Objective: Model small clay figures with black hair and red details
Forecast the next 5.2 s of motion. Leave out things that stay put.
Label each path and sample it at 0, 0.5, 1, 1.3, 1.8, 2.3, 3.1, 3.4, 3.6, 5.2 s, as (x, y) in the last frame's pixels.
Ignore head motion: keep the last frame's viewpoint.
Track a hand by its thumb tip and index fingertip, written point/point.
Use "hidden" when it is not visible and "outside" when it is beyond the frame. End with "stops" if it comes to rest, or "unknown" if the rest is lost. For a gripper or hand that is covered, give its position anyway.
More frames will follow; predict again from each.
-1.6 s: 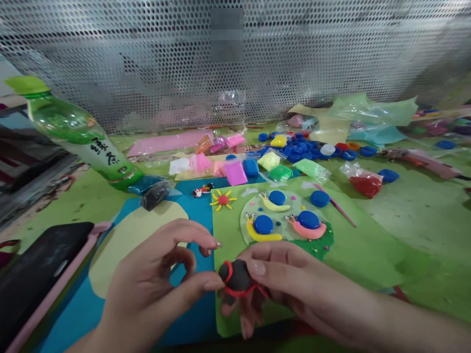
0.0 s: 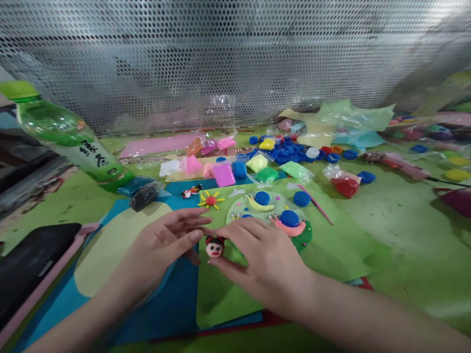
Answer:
clay doll head with black hair and red ribbons: (215, 247) (223, 247) (222, 248) (221, 249) (220, 251) (222, 256) (223, 252) (220, 255) (220, 251) hidden
small black-haired figurine in red and black: (192, 192) (192, 192) (192, 192) (182, 191) (179, 197) (170, 197) (174, 194) (180, 193) (182, 194) (189, 191)
plastic bag of red clay: (344, 183) (344, 183) (344, 183) (344, 183) (344, 183) (344, 183) (344, 183) (344, 183) (344, 183) (344, 158)
left hand: (208, 231)/(203, 215) (186, 218)/(190, 214) (196, 191)/(190, 185) (190, 189)/(187, 187) (184, 193)/(182, 186) (185, 192)/(184, 186) (183, 193)/(180, 186) (176, 188)/(169, 176) (181, 194)/(179, 188) (291, 180)/(301, 174)
right hand: (212, 251)/(216, 240) (232, 242)/(219, 233) (222, 241)/(215, 235) (227, 245)/(216, 235) (238, 246)/(216, 238) (233, 249)/(215, 242) (234, 251)/(216, 244) (236, 255)/(215, 249) (234, 256)/(216, 247) (327, 161)/(325, 148)

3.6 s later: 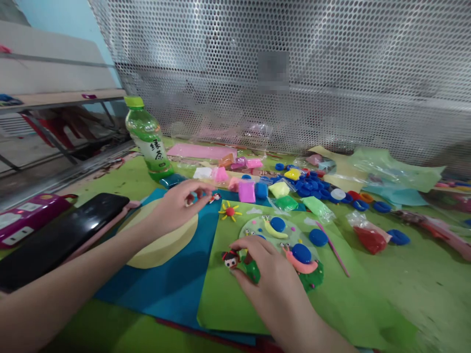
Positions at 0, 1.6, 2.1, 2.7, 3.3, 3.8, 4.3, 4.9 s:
clay doll head with black hair and red ribbons: (231, 259) hidden hidden hidden (228, 241) stops
plastic bag of red clay: (369, 236) (375, 209) (380, 212) (370, 215) (370, 213) (370, 216) (374, 219) (362, 214)
left hand: (211, 197)/(210, 192) (313, 215)/(325, 211) (347, 209)/(339, 201) (344, 213)/(334, 211) (340, 206)/(329, 202) (329, 202)/(319, 202) (348, 213)/(336, 209) (334, 212)/(328, 203)
right hand: (242, 269)/(229, 254) (355, 207)/(354, 193) (355, 206)/(348, 189) (348, 209)/(341, 195) (349, 206)/(343, 190) (350, 209)/(341, 194) (351, 215)/(340, 198) (347, 212)/(337, 195)

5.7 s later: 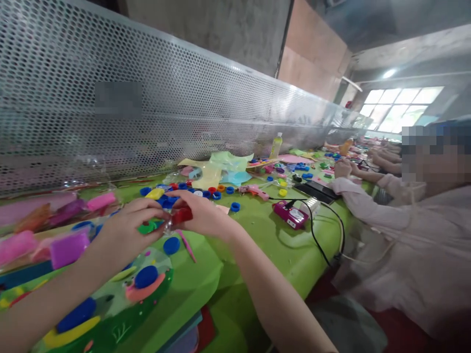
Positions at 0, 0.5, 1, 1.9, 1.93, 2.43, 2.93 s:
plastic bag of red clay: (180, 215) (199, 205) (203, 221) hidden hidden hidden (159, 248)
small piece of red clay: hidden hidden hidden (22, 338) (11, 337) hidden hidden
right hand: (160, 218)/(159, 203) (190, 209)/(193, 199) (201, 216)/(206, 204) (171, 231)/(174, 216) (170, 231)/(172, 216) (131, 222)/(141, 208) (108, 199)/(135, 183)

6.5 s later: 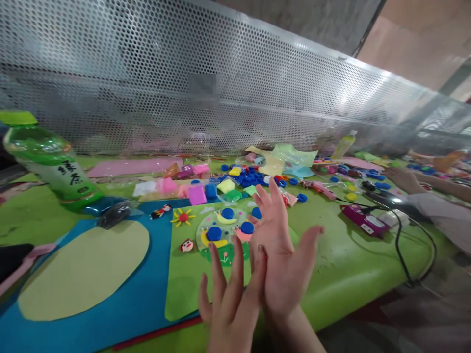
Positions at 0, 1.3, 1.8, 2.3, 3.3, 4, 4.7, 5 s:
clay doll head with black hair and red ribbons: (187, 245) (187, 245) (187, 245) (187, 245) (187, 245) (187, 248) (199, 233) (197, 233)
small piece of red clay: hidden hidden (272, 264) hidden hidden (177, 220) (179, 229) (191, 239)
left hand: (254, 275)/(256, 245) (240, 295)/(255, 266) unknown
right hand: (314, 221)/(266, 186) (289, 220)/(254, 196) (309, 223)/(273, 188) (315, 228)/(272, 193) (269, 227)/(227, 214) (188, 252)/(186, 243) (194, 240)/(196, 230) (189, 240)/(197, 229)

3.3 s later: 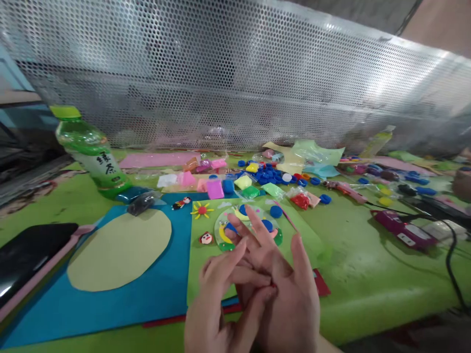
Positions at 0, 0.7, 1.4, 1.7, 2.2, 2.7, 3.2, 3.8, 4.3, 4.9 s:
clay doll head with black hair and red ribbons: (207, 238) (207, 240) (219, 226) (218, 226) (212, 231) (213, 232) (218, 230) (217, 226) (217, 229) (220, 225)
small piece of red clay: hidden (198, 212) (201, 222) (213, 232) (213, 232) (211, 232) (210, 234) (209, 230) (211, 238) (212, 232)
left hand: (260, 281)/(242, 241) (190, 208)/(190, 203) (200, 215)/(197, 202) (210, 227)/(208, 214) (209, 232)/(208, 215) (208, 229)/(206, 214) (203, 224)/(202, 205) (201, 229)/(192, 196) (212, 234)/(201, 209) (203, 222)/(203, 207)
right hand: (298, 228)/(252, 210) (208, 244)/(206, 235) (215, 233)/(216, 224) (211, 232)/(220, 223) (210, 235)/(215, 227) (214, 235)/(215, 230) (221, 231)/(219, 230) (222, 226)/(221, 223) (211, 232)/(218, 225) (216, 231)/(217, 215)

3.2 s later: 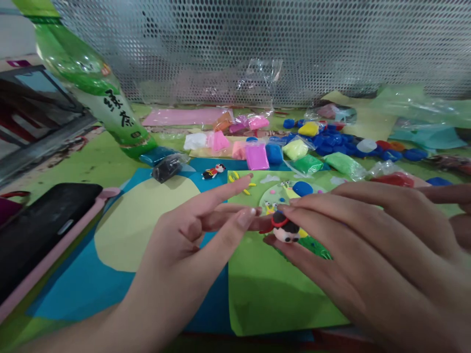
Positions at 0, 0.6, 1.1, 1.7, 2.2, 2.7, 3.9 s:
clay doll head with black hair and red ribbons: (285, 226) (285, 219) (288, 224) (304, 221) (279, 217) (282, 232) (279, 231)
left hand: (257, 211)/(249, 176) (255, 222)/(236, 158) (270, 229)/(243, 181) (256, 207)/(250, 180) (270, 208)/(255, 183) (274, 220)/(261, 185) (275, 230)/(260, 196)
right hand: (289, 228)/(284, 225) (291, 219)/(288, 212) (270, 225)/(280, 214) (279, 225)/(284, 197) (266, 237)/(272, 195) (280, 229)/(283, 237) (283, 232)/(278, 232)

